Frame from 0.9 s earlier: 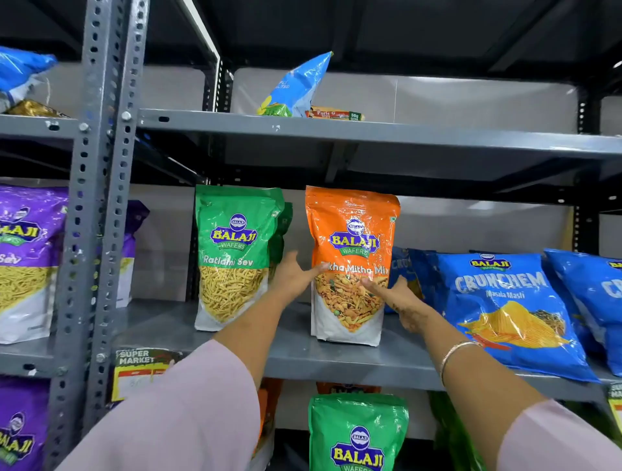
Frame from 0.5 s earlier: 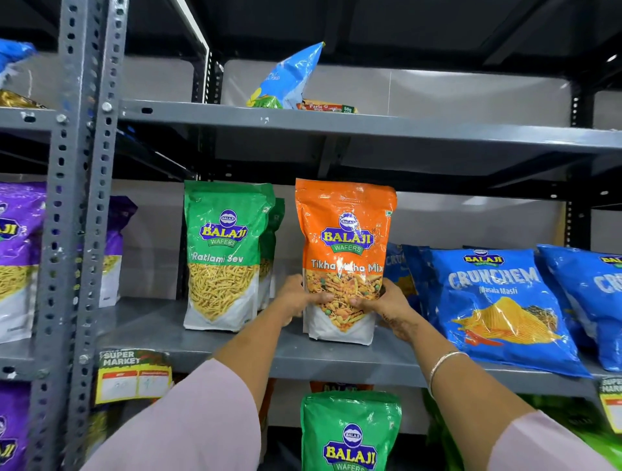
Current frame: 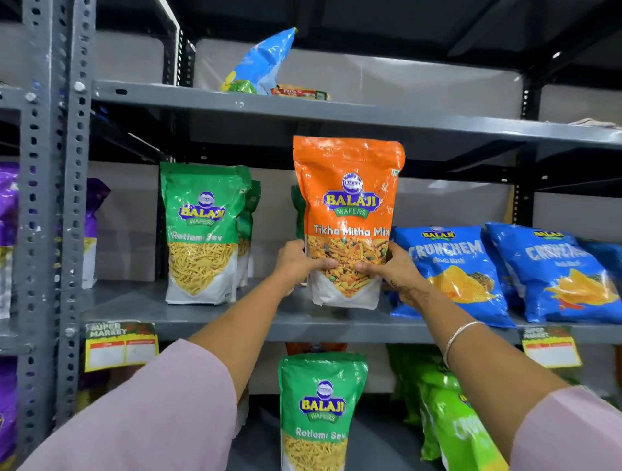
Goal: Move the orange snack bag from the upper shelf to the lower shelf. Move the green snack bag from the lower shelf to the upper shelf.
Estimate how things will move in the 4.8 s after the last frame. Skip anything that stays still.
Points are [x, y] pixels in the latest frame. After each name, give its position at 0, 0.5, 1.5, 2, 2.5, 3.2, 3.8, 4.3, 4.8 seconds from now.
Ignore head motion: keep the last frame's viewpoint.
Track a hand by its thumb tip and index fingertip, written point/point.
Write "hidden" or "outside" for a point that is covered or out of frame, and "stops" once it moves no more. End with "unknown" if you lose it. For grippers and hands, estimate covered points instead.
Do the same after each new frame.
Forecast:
orange Balaji Tikha Mitha Mix bag: [347, 223] [455, 264] [405, 422] stops
green Balaji Ratlami Sev bag: [320, 420] [320, 420] [320, 420] [320, 420] [319, 414] [291, 437] [325, 218] [328, 208] [326, 239]
left hand: [339, 263]/[324, 251] [431, 336]/[399, 305] outside/[377, 452] outside outside/[276, 450] outside [308, 296]/[282, 290] [315, 251]/[294, 250] [315, 273]/[294, 277]
right hand: [352, 266]/[367, 245] [448, 347]/[458, 308] outside/[424, 454] outside outside/[329, 453] outside/[310, 463] [344, 291]/[346, 271] [340, 251]/[339, 239] [337, 276]/[340, 269]

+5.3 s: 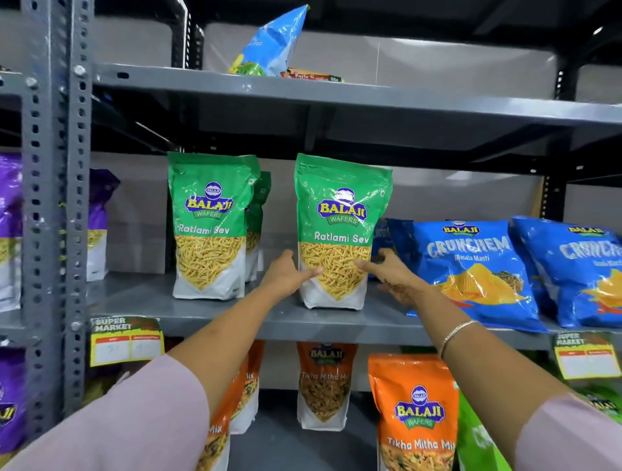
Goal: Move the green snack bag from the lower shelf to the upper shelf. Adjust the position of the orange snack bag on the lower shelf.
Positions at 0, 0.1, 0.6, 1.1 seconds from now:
left hand: [324, 268]/[291, 251] [322, 270]/[293, 245] [386, 449]/[361, 401] outside/[387, 455]
right hand: [352, 261]/[372, 252] [367, 258]/[394, 242] [470, 381]/[508, 376] outside/[434, 440]

